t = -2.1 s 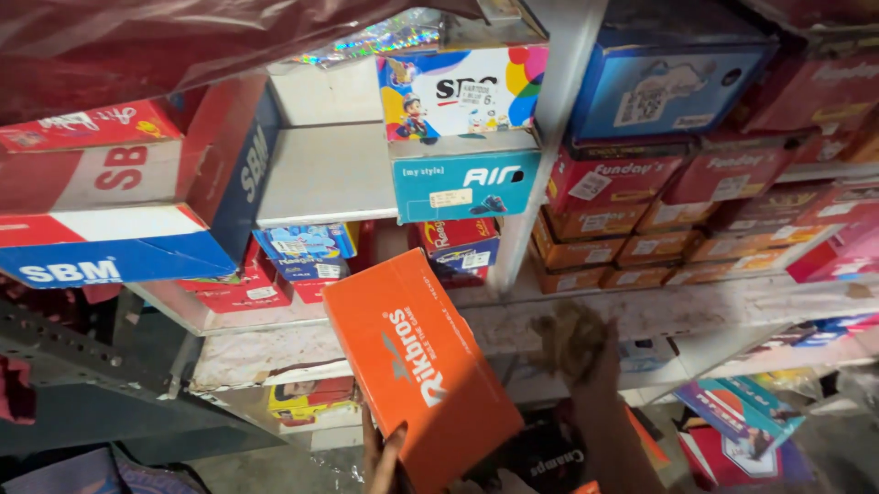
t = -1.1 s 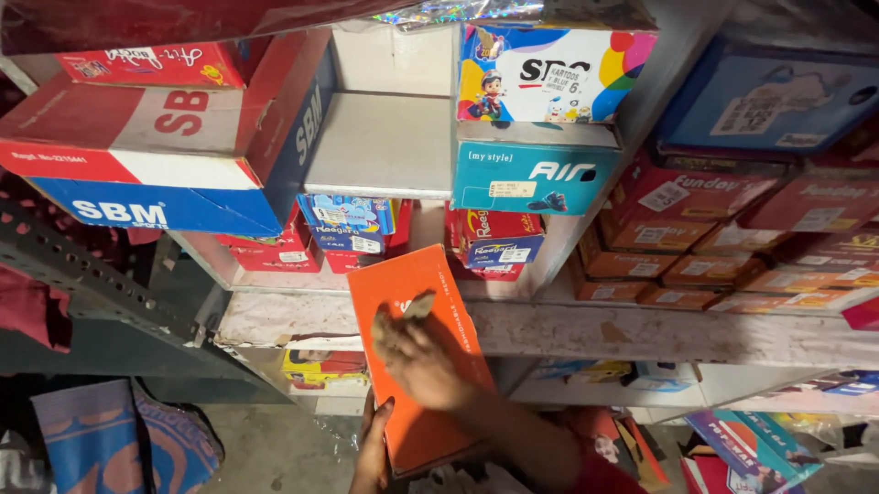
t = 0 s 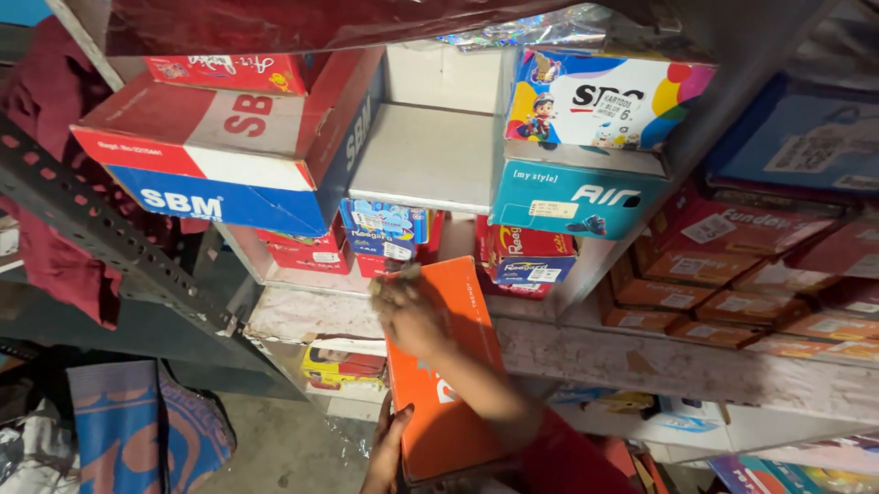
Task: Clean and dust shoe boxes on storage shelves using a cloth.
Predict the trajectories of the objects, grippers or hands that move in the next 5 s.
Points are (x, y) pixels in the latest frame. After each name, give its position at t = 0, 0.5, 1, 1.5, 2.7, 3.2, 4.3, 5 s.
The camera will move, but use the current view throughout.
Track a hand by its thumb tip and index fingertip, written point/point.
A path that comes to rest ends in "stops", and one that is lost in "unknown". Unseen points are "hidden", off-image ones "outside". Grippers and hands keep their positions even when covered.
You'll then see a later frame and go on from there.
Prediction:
crumpled brown dusting cloth: (393, 288) (452, 264) (441, 387) (454, 335) (505, 333) (466, 268) (391, 296) (444, 316)
right hand: (384, 323)/(371, 301) (439, 284)/(433, 263) (449, 427)/(441, 410) (455, 363)/(446, 341) (496, 363)/(493, 345) (461, 279)/(458, 263) (387, 315)/(381, 298) (454, 345)/(449, 314)

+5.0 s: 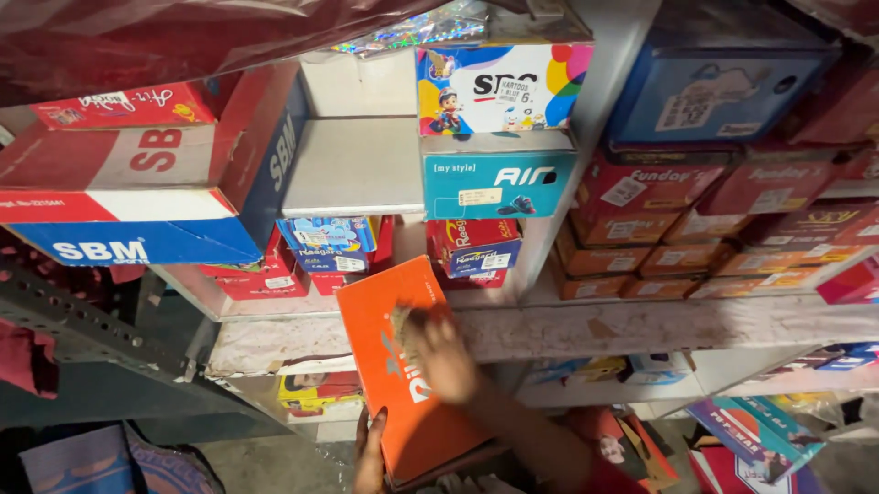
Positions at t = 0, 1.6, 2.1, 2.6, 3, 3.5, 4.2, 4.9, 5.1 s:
orange and grey Rikbros shoe box: (412, 368) hidden (412, 381) (406, 369) (397, 375) (399, 376) (402, 369) (393, 375) (392, 373)
crumpled brown dusting cloth: (408, 327) (378, 394) (463, 355) (466, 360) (461, 364) (467, 379) (459, 357) (451, 357) (452, 362)
right hand: (422, 353)/(412, 323) (402, 426)/(395, 405) (450, 358)/(450, 336) (456, 382)/(455, 341) (450, 374)/(452, 353) (466, 389)/(455, 358) (456, 364)/(448, 346) (441, 372)/(441, 355) (441, 381)/(447, 360)

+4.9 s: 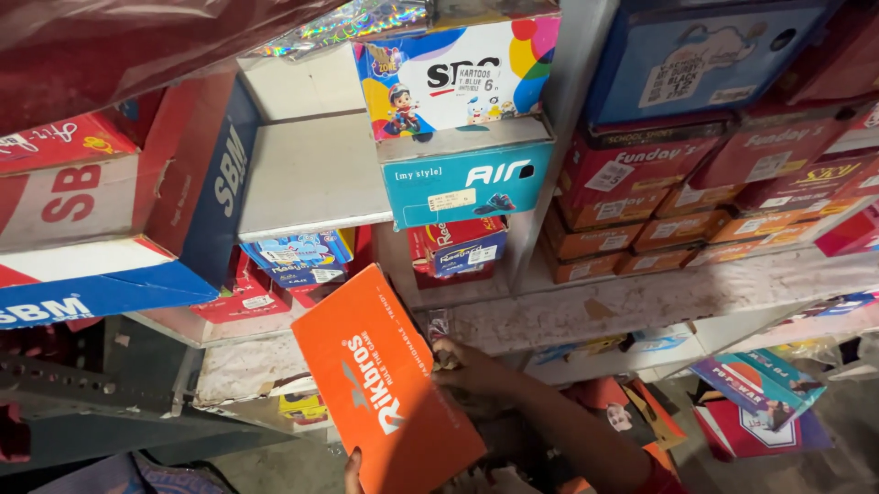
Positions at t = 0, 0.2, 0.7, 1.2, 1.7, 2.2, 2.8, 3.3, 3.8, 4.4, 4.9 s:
orange and grey Rikbros shoe box: (387, 381) (385, 379) (393, 378) (392, 381) (389, 380) (391, 376) (389, 376) (394, 377) (401, 387) stops
crumpled brown dusting cloth: (444, 361) (445, 369) (459, 368) (460, 378) (476, 388) (473, 393) (460, 379) (446, 358) (429, 306) stops
left hand: (352, 452)/(368, 418) (352, 448)/(373, 417) (357, 447)/(372, 413) (356, 446)/(366, 410) (355, 442)/(366, 414) (357, 442)/(366, 409) (356, 441)/(363, 411) (358, 442)/(362, 412) (359, 446)/(365, 413) (364, 445)/(365, 417) (366, 441)/(368, 412)
right hand: (434, 379)/(434, 359) (434, 391)/(440, 366) (447, 379)/(440, 361) (448, 383)/(439, 366) (482, 403)/(465, 367) (461, 400)/(442, 375) (451, 390)/(440, 356) (435, 356)/(435, 339) (398, 286)/(392, 261) (403, 283)/(400, 263) (411, 287)/(407, 265)

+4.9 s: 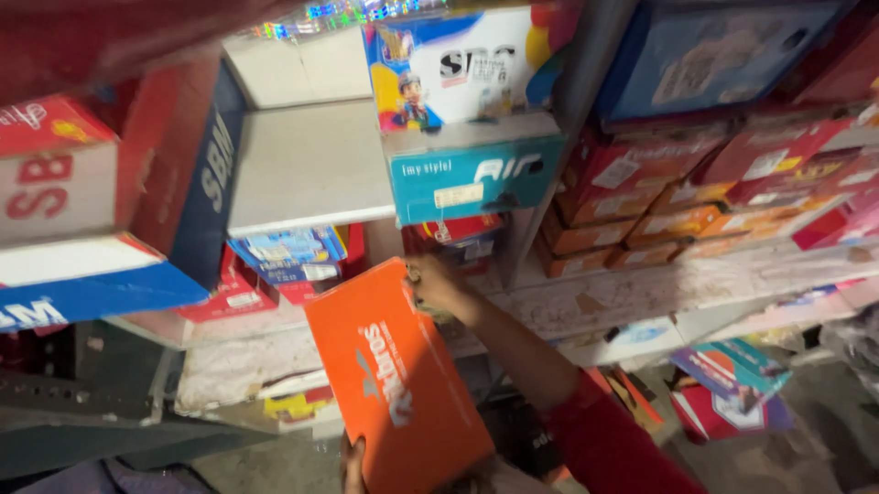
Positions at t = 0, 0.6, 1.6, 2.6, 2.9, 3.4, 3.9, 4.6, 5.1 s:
orange and grey Rikbros shoe box: (398, 377) (398, 375) (403, 373) (391, 378) (388, 372) (406, 369) (415, 364) (411, 361) (414, 353)
crumpled brown dusting cloth: (423, 294) (447, 335) (351, 307) hidden hidden hidden (463, 314) (352, 352) (352, 283)
left hand: (359, 437)/(360, 407) (359, 427)/(364, 403) (366, 433)/(364, 413) (341, 439)/(342, 411) (394, 425)/(347, 395) (376, 403)/(389, 385) (382, 403)/(407, 379) (399, 417)/(398, 389) (402, 408)/(398, 396)
right hand: (403, 280)/(399, 257) (431, 341)/(433, 317) (347, 341)/(324, 327) (444, 368)/(437, 349) (435, 350)/(431, 352) (446, 334)/(439, 324) (453, 342)/(440, 315) (356, 387)/(337, 374) (359, 314)/(333, 307)

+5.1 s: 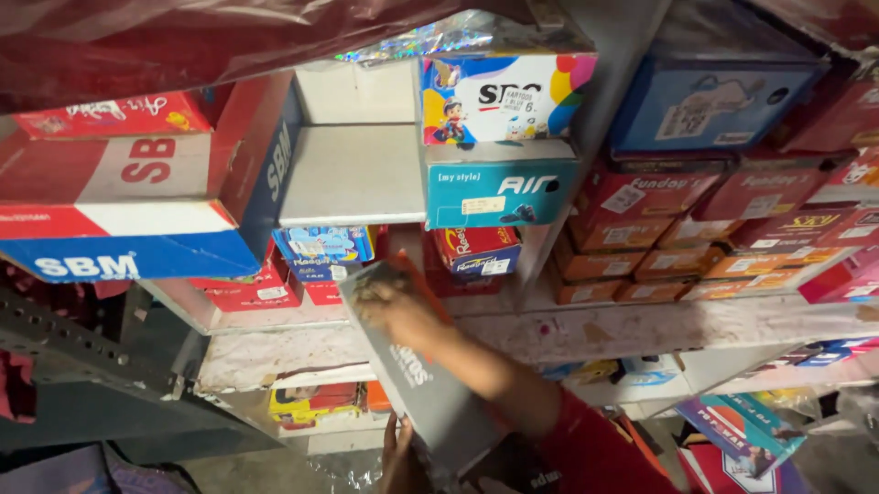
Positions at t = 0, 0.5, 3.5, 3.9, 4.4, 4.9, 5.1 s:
orange and grey Rikbros shoe box: (423, 368) (420, 369) (433, 377) (439, 385) stops
crumpled brown dusting cloth: (378, 288) (381, 290) hidden (403, 374) (354, 375) (366, 354) (362, 356)
left hand: (407, 419)/(403, 409) (396, 422)/(413, 407) (391, 440)/(374, 417) (405, 454)/(383, 427) (397, 454)/(379, 429) stops
right hand: (381, 317)/(358, 307) (378, 320)/(356, 303) (507, 368)/(492, 347) (431, 355)/(417, 342) (368, 393)/(351, 377) (376, 378)/(358, 364) (374, 376)/(357, 365)

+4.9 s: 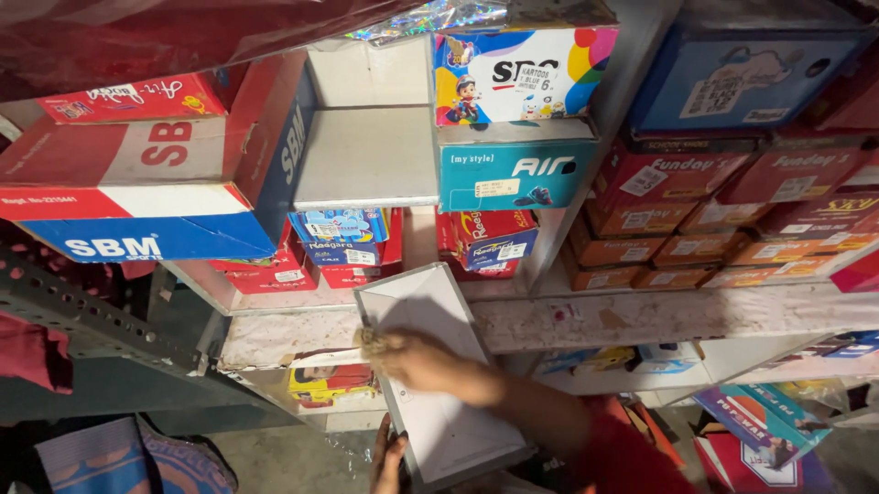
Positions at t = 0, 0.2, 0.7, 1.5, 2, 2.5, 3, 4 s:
orange and grey Rikbros shoe box: (441, 375) (443, 375) (440, 374) (433, 372) (437, 372) (442, 373) (429, 348) (399, 362)
crumpled brown dusting cloth: (374, 343) (369, 345) (378, 379) (455, 417) (420, 339) hidden hidden hidden
left hand: (400, 440)/(388, 415) (402, 439)/(390, 416) (396, 440)/(383, 414) (396, 435)/(379, 412) (395, 433)/(382, 411) (398, 427)/(380, 406) (446, 447)/(402, 378) (473, 446)/(476, 409)
right hand: (383, 368)/(366, 353) (381, 366)/(364, 354) (394, 403)/(371, 394) (478, 442)/(461, 431) (434, 367)/(418, 353) (491, 358)/(494, 332) (471, 411)/(460, 401) (475, 376)/(467, 365)

